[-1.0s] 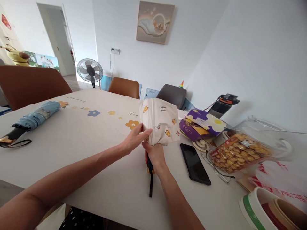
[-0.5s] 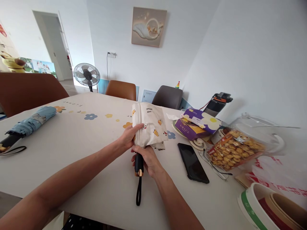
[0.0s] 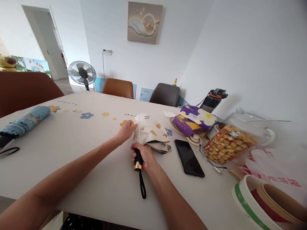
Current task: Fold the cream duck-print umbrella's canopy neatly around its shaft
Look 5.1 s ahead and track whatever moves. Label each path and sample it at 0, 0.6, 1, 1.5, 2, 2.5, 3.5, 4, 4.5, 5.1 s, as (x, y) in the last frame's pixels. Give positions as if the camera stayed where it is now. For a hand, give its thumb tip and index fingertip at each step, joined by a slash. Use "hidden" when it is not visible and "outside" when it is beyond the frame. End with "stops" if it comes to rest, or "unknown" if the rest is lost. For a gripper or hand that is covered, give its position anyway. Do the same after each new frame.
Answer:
left hand: (136, 124)/(135, 125) (155, 138)/(158, 136) (144, 119)/(144, 120) (120, 127)/(121, 127) (116, 130)/(116, 129) (129, 146)/(136, 132) (121, 141)/(128, 138) (151, 139)/(152, 139) (162, 144)/(161, 145) (142, 116)/(140, 119)
right hand: (133, 145)/(134, 147) (138, 140)/(136, 144) (133, 144)/(136, 146) (137, 138)/(138, 145) (139, 137)/(140, 142) (138, 138)/(140, 144) (137, 143)/(139, 145) (139, 141)/(137, 143) unknown

